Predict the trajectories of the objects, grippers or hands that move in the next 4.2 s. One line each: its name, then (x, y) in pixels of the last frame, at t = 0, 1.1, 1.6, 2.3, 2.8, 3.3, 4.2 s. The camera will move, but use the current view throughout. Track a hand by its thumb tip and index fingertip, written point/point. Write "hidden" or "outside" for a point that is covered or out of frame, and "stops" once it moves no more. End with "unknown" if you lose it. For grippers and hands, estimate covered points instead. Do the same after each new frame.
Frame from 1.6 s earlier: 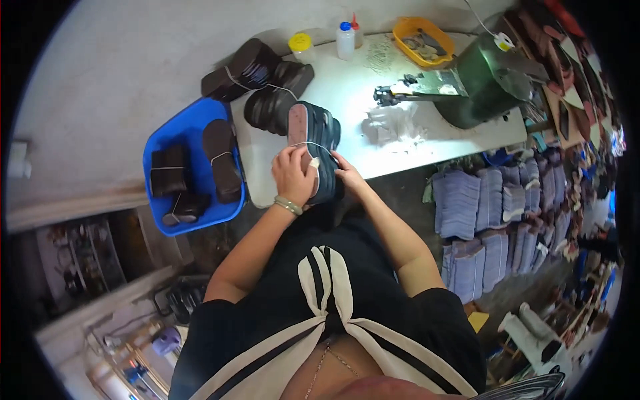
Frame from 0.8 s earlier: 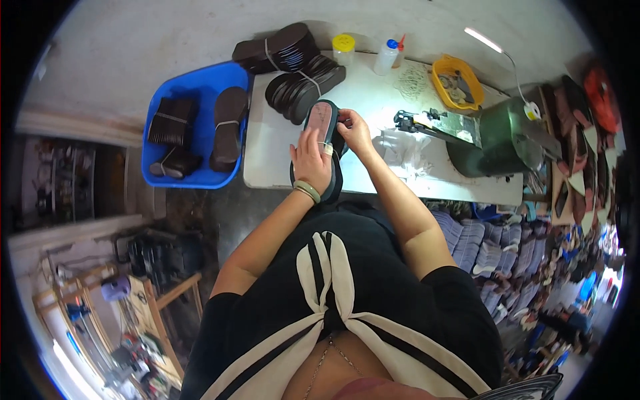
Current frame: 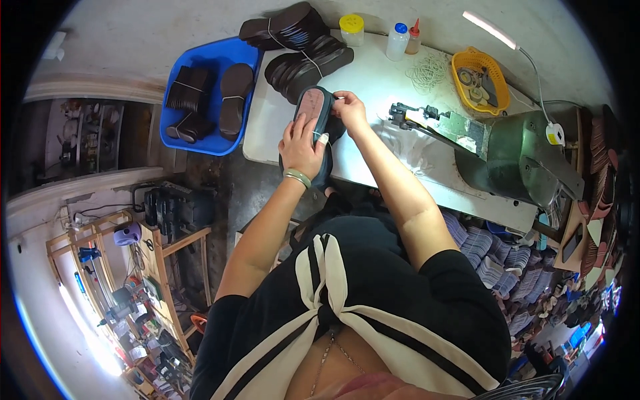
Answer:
stack of pink insoles with black edges: (314, 135) (326, 136) (329, 144) (333, 141) (354, 142) stops
pink and dark brown insole: (308, 128) (312, 137) (320, 116) (321, 136) (354, 138) (356, 134) (334, 132)
thin white elastic band: (320, 134) (313, 160) (359, 198) hidden hidden hidden hidden
left hand: (322, 139)/(314, 119) (327, 101)/(316, 76) (330, 89)/(317, 68) (296, 120)/(306, 123) (337, 130)/(354, 135) (303, 112)/(328, 123) (328, 141)/(334, 155)
right hand: (332, 103)/(332, 95) (328, 180)/(326, 177) (371, 202)/(368, 196) (341, 158)/(352, 129) (351, 163)/(361, 134) (345, 170)/(354, 140) (327, 153)/(336, 152)

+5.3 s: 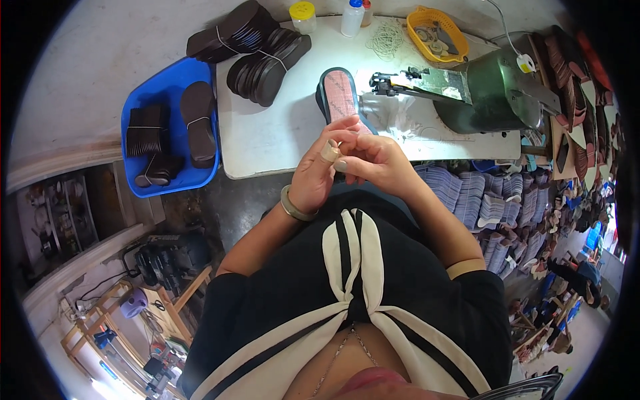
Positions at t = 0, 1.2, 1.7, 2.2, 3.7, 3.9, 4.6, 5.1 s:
pink and dark brown insole: (343, 110) (343, 110) (356, 101) (394, 91) (385, 60) (375, 64) (372, 95) (402, 94)
left hand: (328, 142)/(353, 135) (311, 132)/(318, 148) (313, 110)/(323, 107) (373, 101)/(379, 100) (381, 77)/(388, 65) (376, 73)/(381, 69) (375, 84)/(372, 73) (387, 73)/(366, 71)
right hand: (344, 158)/(336, 156) (429, 165)/(423, 157) (343, 162)/(341, 131) (384, 118)/(376, 104) (388, 98)/(378, 108) (392, 90)/(384, 104) (401, 90)/(390, 98) (385, 143)/(365, 137)

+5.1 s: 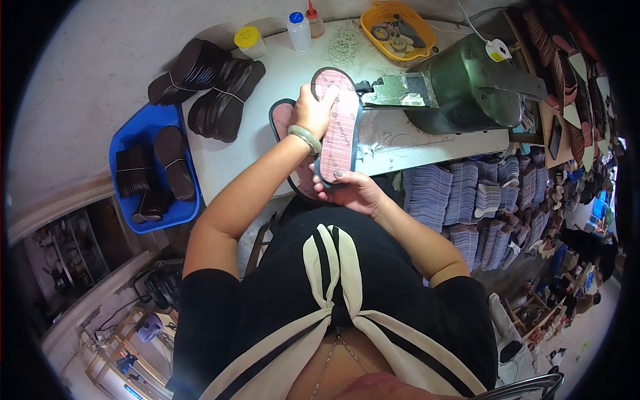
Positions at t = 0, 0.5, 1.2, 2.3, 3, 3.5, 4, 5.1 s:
pink and dark brown insole: (339, 126) (346, 104) (314, 80) (352, 132) (315, 110) (253, 152) hidden (256, 146)
pink and dark brown insole: (298, 160) (298, 160) (298, 160) (298, 160) (298, 160) (289, 145) (320, 156) (340, 93)
left hand: (338, 91)/(318, 90) (328, 73)/(302, 77) (339, 89)/(341, 82) (345, 94)/(329, 78) (325, 84)/(295, 62) (252, 138)/(237, 125) (294, 150)/(303, 135) (336, 79)/(339, 85)
right hand: (338, 172)/(320, 167) (362, 143)/(348, 151) (344, 104)/(332, 115) (367, 160)/(361, 146) (329, 139)/(330, 124) (306, 189)/(292, 160) (304, 159)/(301, 148) (358, 135)/(349, 135)

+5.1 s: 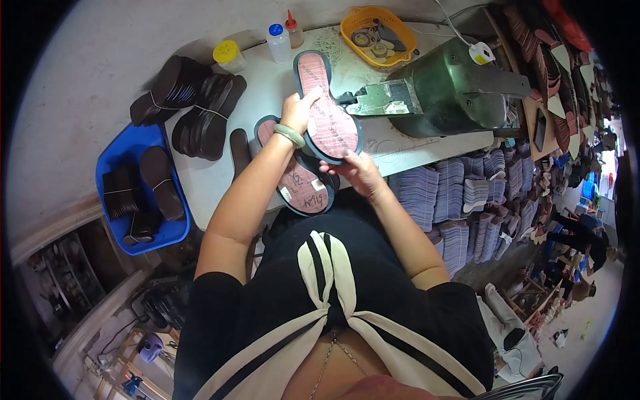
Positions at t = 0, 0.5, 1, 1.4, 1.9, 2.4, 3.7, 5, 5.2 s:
pink and dark brown insole: (324, 108) (309, 101) (291, 118) (300, 143) (330, 143) (332, 122) (296, 148) (287, 123) (233, 157)
left hand: (318, 90)/(321, 96) (320, 105)/(327, 86) (312, 108)/(313, 101) (315, 115)/(309, 104) (322, 107)/(301, 105) (308, 89)/(285, 99) (320, 111)/(321, 95) (297, 96)/(270, 77) (234, 137)/(222, 118)
right hand: (343, 147)/(334, 147) (324, 128)/(319, 140) (333, 115)/(331, 132) (338, 118)/(331, 131) (332, 191)/(311, 186) (356, 155)/(344, 167) (340, 117)/(331, 129) (304, 153)/(307, 131) (275, 202)/(267, 169)

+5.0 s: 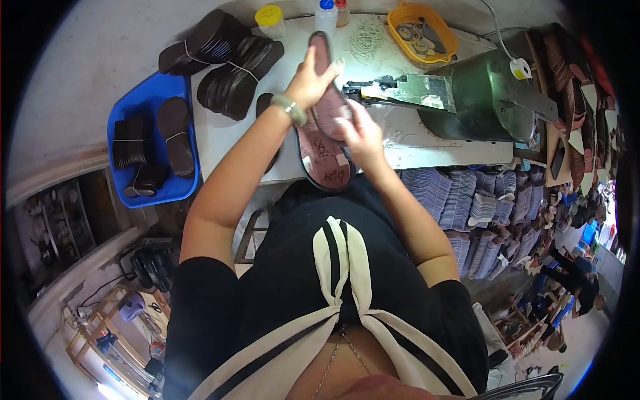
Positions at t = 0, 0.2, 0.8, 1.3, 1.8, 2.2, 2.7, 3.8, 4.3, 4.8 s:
pink and dark brown insole: (327, 90) (262, 115) (263, 130) stops
pink insole with handwriting: (321, 150) (321, 150) (310, 119) (335, 111) (344, 98) (331, 110) (321, 126) (326, 146) (328, 149) (318, 153)
left hand: (340, 69)/(314, 46) (266, 96)/(257, 77) (267, 118)/(269, 108) (340, 125)/(348, 118) (339, 104)/(346, 94) (320, 109)/(331, 102) (315, 140)/(330, 134) (328, 165)/(338, 151) (327, 162)/(338, 151) (321, 172)/(331, 151)
right hand: (336, 125)/(343, 104) (297, 168)/(296, 132) (315, 171)/(308, 136) (339, 139)/(347, 113) (355, 134)/(363, 108) (371, 141)/(369, 132) (367, 165)/(363, 153) (369, 173)/(368, 164) (359, 167)/(356, 166) (363, 159)/(359, 167)

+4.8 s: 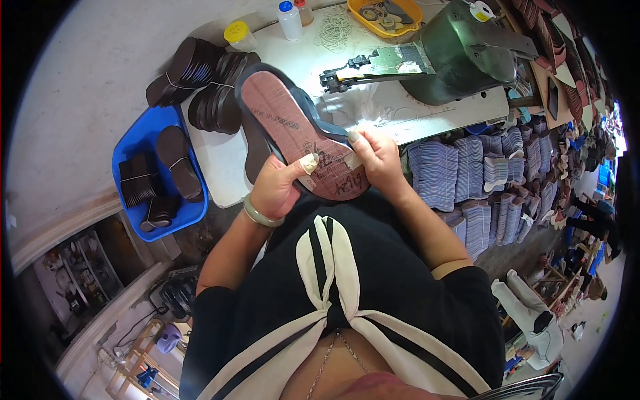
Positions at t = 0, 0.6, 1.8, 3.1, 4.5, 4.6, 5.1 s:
pink insole with handwriting: (298, 135) (293, 138) (295, 112) (336, 73) (312, 102) (314, 104) (342, 106)
left hand: (311, 157)/(317, 135) (298, 156)/(304, 135) (302, 133)/(308, 119) (330, 59)/(334, 62) (324, 79)/(324, 71) (326, 79)/(325, 70) (329, 75)/(315, 70)
right hand: (351, 137)/(350, 146) (345, 147)/(347, 147) (359, 116)/(355, 109) (351, 110)/(340, 111) (349, 80)/(344, 94) (350, 81)/(345, 95) (343, 148)/(324, 148)

